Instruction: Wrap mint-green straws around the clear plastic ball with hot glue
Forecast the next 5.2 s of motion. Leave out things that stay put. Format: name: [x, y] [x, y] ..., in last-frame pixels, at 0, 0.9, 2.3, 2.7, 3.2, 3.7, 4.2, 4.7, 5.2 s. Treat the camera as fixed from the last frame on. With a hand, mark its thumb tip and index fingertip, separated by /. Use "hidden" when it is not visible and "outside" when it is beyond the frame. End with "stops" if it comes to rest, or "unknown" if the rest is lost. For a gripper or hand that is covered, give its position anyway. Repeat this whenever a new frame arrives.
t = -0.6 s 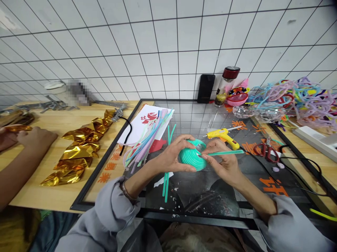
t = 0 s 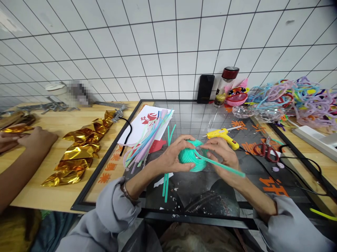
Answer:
clear plastic ball wrapped in mint-green straws: [193, 156] [192, 156] [192, 156] [193, 155] [193, 151] [190, 148] stops
left hand: [194, 167]/[196, 151] [196, 167]/[196, 146] [199, 173]/[201, 145] [200, 176]/[199, 143] [196, 166]/[193, 138] [194, 161]/[188, 135] [193, 160]/[187, 135] [196, 160]/[188, 135] [195, 158]/[188, 135]
right hand: [207, 153]/[200, 150] [203, 152]/[194, 146] [200, 155]/[189, 147] [203, 152]/[199, 136] [228, 129]/[230, 138] [225, 132]/[225, 134] [225, 132]/[225, 132] [223, 129]/[225, 136] [220, 137]/[225, 136]

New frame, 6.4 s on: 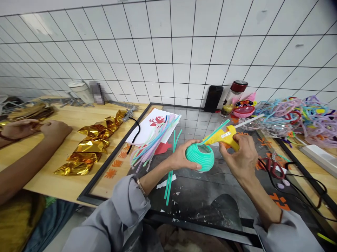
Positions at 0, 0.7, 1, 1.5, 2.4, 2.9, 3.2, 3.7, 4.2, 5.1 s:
right hand: [223, 142]/[229, 138] [224, 145]/[231, 141] [224, 145]/[230, 141] [225, 146]/[232, 142] stops

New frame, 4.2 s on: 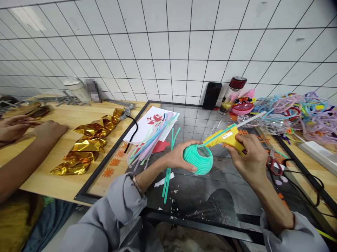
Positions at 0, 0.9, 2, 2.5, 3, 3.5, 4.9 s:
right hand: [227, 144]/[231, 140] [225, 145]/[230, 140] [227, 141]/[231, 141] [224, 143]/[228, 144] [208, 151]/[208, 138] [210, 151]/[208, 153] [206, 158]/[203, 160]

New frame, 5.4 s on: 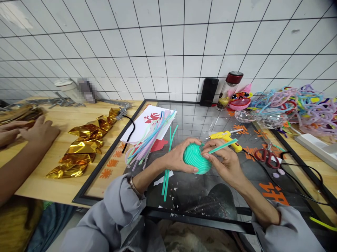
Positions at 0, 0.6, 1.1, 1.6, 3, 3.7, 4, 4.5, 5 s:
clear plastic ball wrapped in mint-green straws: [197, 158] [198, 159] [198, 158] [198, 159] [198, 158] [197, 159] [196, 158] [195, 156] [193, 152]
left hand: [198, 175]/[200, 146] [199, 175]/[200, 148] [198, 176]/[199, 150] [198, 177]/[199, 149] [200, 173]/[203, 149] [200, 178]/[203, 152] [198, 176]/[201, 151] [190, 169]/[196, 147] [187, 163]/[193, 143]
right hand: [204, 155]/[200, 156] [204, 155]/[202, 157] [204, 154]/[202, 157] [204, 155]/[203, 158] [205, 153]/[202, 155] [203, 155]/[200, 155] [200, 161]/[200, 148] [198, 161]/[199, 141] [203, 153]/[200, 142]

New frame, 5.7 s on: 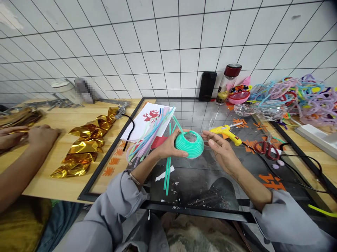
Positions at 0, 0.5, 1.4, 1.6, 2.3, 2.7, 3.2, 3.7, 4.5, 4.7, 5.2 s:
clear plastic ball wrapped in mint-green straws: [190, 145] [192, 149] [193, 150] [194, 150] [197, 153] stops
left hand: [190, 158]/[189, 133] [190, 165]/[194, 137] [199, 163]/[197, 137] [199, 163]/[197, 137] [202, 163]/[200, 138] [202, 166]/[200, 142] [202, 168]/[200, 142] [202, 167]/[201, 142] [201, 167]/[201, 143] [202, 166]/[201, 142] [198, 148]/[199, 142]
right hand: [207, 140]/[202, 132] [193, 151]/[194, 136] [195, 151]/[196, 136] [194, 152]/[196, 137] [189, 141]/[186, 131] [206, 139]/[207, 141] [203, 148]/[202, 149] [206, 149]/[198, 153] [205, 159]/[195, 158] [206, 156]/[196, 158] [205, 156]/[193, 158]

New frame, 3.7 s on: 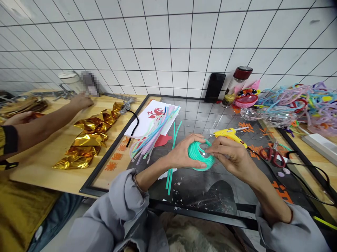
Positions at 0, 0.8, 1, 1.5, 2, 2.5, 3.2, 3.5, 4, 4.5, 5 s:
left hand: [206, 170]/[206, 144] [205, 170]/[206, 145] [206, 169]/[206, 144] [204, 150]/[204, 144] [203, 154]/[204, 144] [203, 154]/[204, 144] [203, 154]/[205, 144] [202, 154]/[204, 144] [203, 151]/[203, 142] [201, 145]/[204, 142] [195, 140]/[203, 142]
right hand: [212, 152]/[203, 155] [211, 161]/[201, 160] [212, 159]/[201, 160] [211, 158]/[199, 160] [219, 157]/[215, 161] [218, 155]/[208, 154] [217, 155]/[206, 153] [217, 156]/[203, 154] [209, 161]/[203, 158] stops

